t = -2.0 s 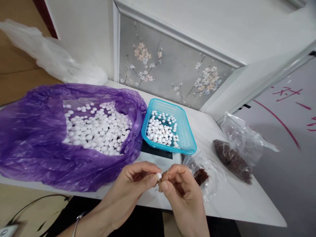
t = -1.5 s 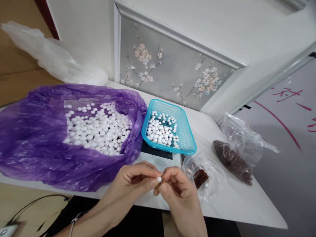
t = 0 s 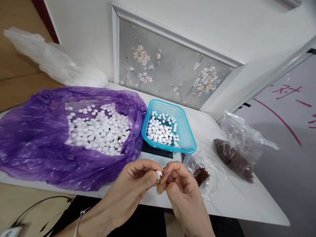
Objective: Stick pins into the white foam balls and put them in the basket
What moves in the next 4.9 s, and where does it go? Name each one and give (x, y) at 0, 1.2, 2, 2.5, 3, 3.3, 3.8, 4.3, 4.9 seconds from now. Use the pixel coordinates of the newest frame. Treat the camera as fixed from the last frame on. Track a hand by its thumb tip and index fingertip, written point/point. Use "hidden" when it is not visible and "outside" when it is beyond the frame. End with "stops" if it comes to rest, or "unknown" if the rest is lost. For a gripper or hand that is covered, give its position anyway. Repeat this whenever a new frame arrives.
white foam ball: (159, 174) (165, 186) (163, 185) (160, 186) (160, 186) (161, 187) (161, 190) (159, 190) (158, 182)
small brown pin: (162, 176) hidden hidden hidden (165, 184) (167, 187) (166, 188) (163, 187) (160, 184)
left hand: (161, 174)/(162, 176) (165, 187)/(167, 166) (164, 188)/(173, 184) (166, 190)/(170, 192) (163, 189)/(162, 189) (164, 191)/(160, 189) (164, 195)/(160, 194) (162, 192)/(159, 192) (160, 187)/(161, 183)
right hand: (164, 180)/(165, 178) (171, 182)/(165, 182) (170, 182)/(170, 184) (163, 183)/(168, 184) (174, 187)/(172, 182) (170, 191)/(171, 194) (173, 187)/(167, 196) (171, 188)/(162, 202) (179, 187)/(170, 190)

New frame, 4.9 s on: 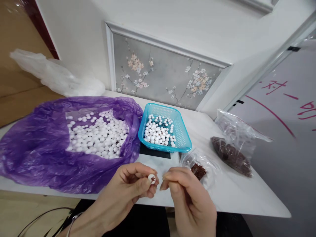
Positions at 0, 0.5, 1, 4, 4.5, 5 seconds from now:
white foam ball: (152, 178) (153, 183) (154, 180) outside hidden hidden
small brown pin: (153, 180) (157, 184) (159, 182) hidden hidden hidden
left hand: (153, 182)/(155, 179) (156, 186)/(156, 183) (153, 185)/(158, 177) outside (40, 99)/(45, 101) (107, 156)/(112, 150)

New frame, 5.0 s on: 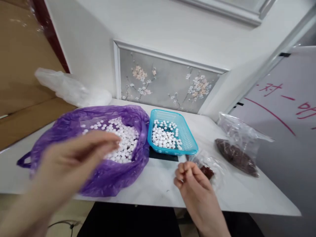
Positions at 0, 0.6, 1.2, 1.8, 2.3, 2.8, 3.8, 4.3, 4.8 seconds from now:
white foam ball: hidden hidden hidden (127, 137) (176, 177) (174, 173) (173, 177) stops
small brown pin: hidden (187, 175) hidden hidden (184, 180) (177, 178) hidden hidden hidden
left hand: (132, 157)/(135, 152) (187, 178)/(190, 186) (127, 144)/(132, 144) (126, 140)/(126, 137) (177, 177)/(179, 176) (175, 173)/(174, 171) (173, 178)/(172, 174) (173, 180)/(172, 177) (174, 181)/(175, 179)
right hand: (190, 168)/(188, 172) (188, 178)/(188, 172) unknown

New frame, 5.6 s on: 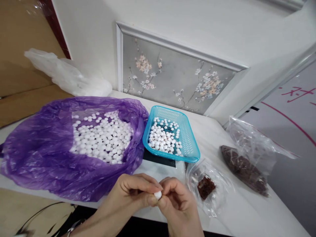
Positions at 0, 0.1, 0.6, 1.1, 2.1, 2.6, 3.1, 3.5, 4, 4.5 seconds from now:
white foam ball: (158, 195) (157, 193) (159, 195) (161, 197) (156, 179) (155, 177) (161, 173) (160, 176) (161, 176) (161, 179)
small brown pin: hidden hidden (163, 190) (162, 186) (160, 179) (160, 176) (160, 172) (161, 173) (162, 175) (163, 176)
left hand: (159, 199)/(159, 196) (159, 196)/(159, 195) (163, 200)/(162, 196) (167, 204)/(164, 201) (156, 173)/(158, 174) (157, 173)/(153, 186) (163, 172)/(159, 166) (161, 181)/(156, 168) (166, 175)/(164, 171) (167, 174)/(164, 178)
right hand: (158, 197)/(162, 198) (158, 196)/(162, 197) (170, 195)/(164, 194) (165, 192)/(165, 193) (165, 192)/(164, 175) (161, 191)/(159, 176) (177, 192)/(190, 166) (178, 198)/(180, 178) (178, 199)/(177, 179) (214, 191)/(212, 179)

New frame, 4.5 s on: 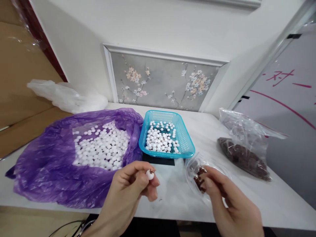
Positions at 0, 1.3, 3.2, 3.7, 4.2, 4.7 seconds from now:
white foam ball: (150, 174) (162, 193) hidden hidden hidden hidden
white foam ball: hidden hidden hidden (112, 139) (147, 184) (141, 187)
small brown pin: (152, 171) (165, 189) hidden hidden hidden hidden
small brown pin: hidden hidden hidden (204, 170) (171, 181) (158, 180)
left hand: (154, 169)/(153, 173) (164, 180)/(164, 203) (111, 160)/(119, 161) (112, 141)/(111, 137) (150, 183)/(151, 185) (142, 184)/(145, 185)
right hand: (207, 181)/(204, 170) (173, 190)/(164, 200) (200, 177)/(198, 178) (207, 171)/(206, 168) (173, 174)/(168, 181) (159, 178)/(158, 178)

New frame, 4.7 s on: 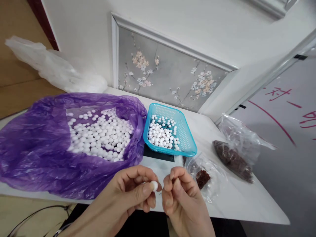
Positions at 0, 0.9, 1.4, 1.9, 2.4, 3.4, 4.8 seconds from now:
white foam ball: (154, 186) (154, 184) (157, 187) (156, 189) (157, 191) (159, 194) hidden
small brown pin: (174, 180) (168, 187) (160, 196) (159, 195) (162, 189) hidden hidden
left hand: (157, 183)/(157, 184) (157, 186)/(157, 184) (157, 186)/(158, 184) (157, 189)/(157, 186) (160, 190)/(160, 190) (160, 193)/(162, 193) (162, 134)/(168, 125)
right hand: (174, 178)/(174, 177) (172, 186)/(173, 185) (159, 201)/(165, 199) (160, 198)/(164, 199) (160, 198)/(164, 193) (161, 194)/(163, 187) (202, 175)/(196, 173)

